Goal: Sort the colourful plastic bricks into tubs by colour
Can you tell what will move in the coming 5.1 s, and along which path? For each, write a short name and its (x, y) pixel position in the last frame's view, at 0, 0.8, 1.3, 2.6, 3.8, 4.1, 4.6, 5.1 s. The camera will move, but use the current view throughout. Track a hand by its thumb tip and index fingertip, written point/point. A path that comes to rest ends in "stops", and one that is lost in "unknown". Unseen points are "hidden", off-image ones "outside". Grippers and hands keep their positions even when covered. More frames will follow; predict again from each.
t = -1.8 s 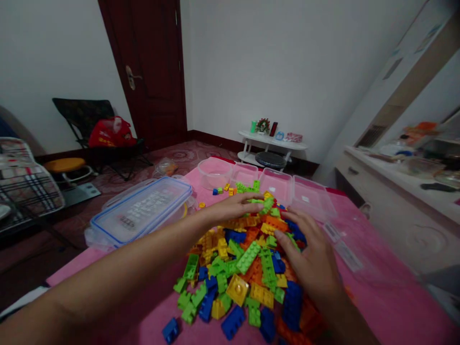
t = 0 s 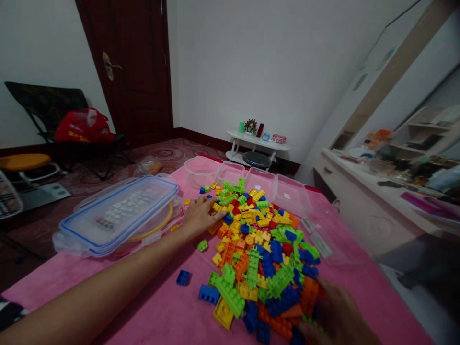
pile of colourful bricks: (259, 254) (245, 252) (240, 245) (242, 258) (247, 253) (251, 257) (235, 245) (237, 247)
left hand: (226, 212)/(218, 202) (258, 221)/(253, 218) (248, 194)/(249, 187) (237, 202)/(236, 194) (242, 226)/(241, 198) (230, 222)/(228, 203) (224, 217)/(225, 203) (247, 204)/(247, 195)
right hand: (304, 311)/(311, 278) (260, 255)/(266, 221) (248, 198)/(253, 187) (262, 202)/(259, 197) (304, 272)/(309, 246) outside/(316, 298) (270, 241)/(279, 222) (253, 214)/(252, 213)

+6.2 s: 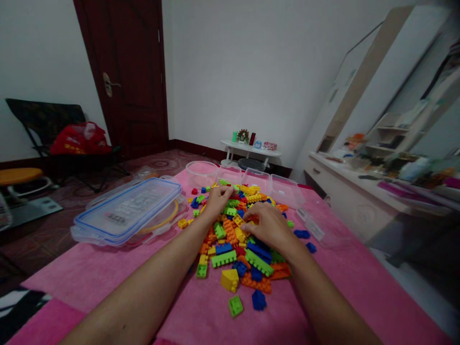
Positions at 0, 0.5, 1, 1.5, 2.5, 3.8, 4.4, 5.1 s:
yellow brick: hidden (271, 201) (258, 189) (266, 178) (254, 178) stops
long orange brick: hidden hidden hidden hidden hidden (326, 196) (320, 221) (320, 221)
left hand: (234, 188)/(237, 195) (236, 193)/(239, 198) (235, 193)/(240, 197) (235, 192)/(239, 198) (246, 203)/(244, 203) (224, 176)/(227, 176) (264, 216)/(269, 209) (259, 199)/(257, 195)
right hand: (244, 225)/(245, 219) (264, 202)/(263, 197) (260, 191)/(254, 190) (267, 178)/(265, 177) (279, 221)/(275, 213) (316, 199)/(325, 197) (276, 230)/(277, 220) (270, 197)/(269, 186)

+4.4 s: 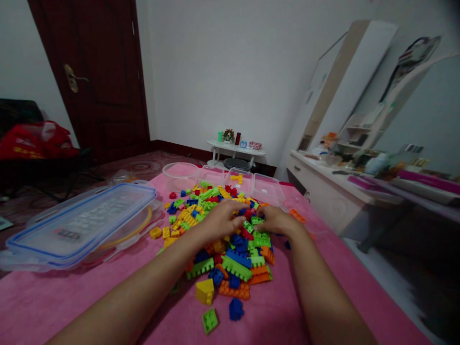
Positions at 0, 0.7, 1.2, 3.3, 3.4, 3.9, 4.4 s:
green brick: hidden (247, 192) (247, 204) hidden (256, 183) (260, 184) (260, 184)
left hand: (243, 217)/(249, 209) (238, 200)/(237, 196) (246, 207)/(240, 200) (223, 202)/(227, 203) (222, 201)/(225, 202) (213, 192)/(217, 192) (212, 198)/(217, 194)
right hand: (257, 230)/(258, 219) (248, 197)/(248, 186) (238, 215)/(237, 209) unknown

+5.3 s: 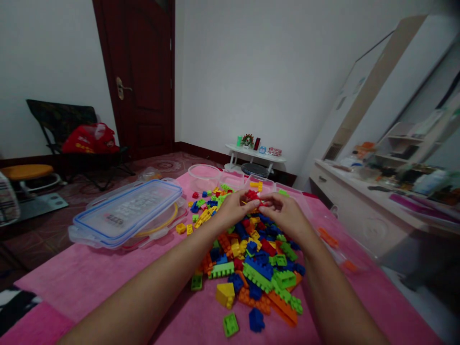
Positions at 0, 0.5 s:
red brick: (250, 196) (234, 194)
left hand: (259, 202)/(257, 199) (241, 200)/(235, 199)
right hand: (261, 207)/(258, 200) (247, 226)/(244, 215)

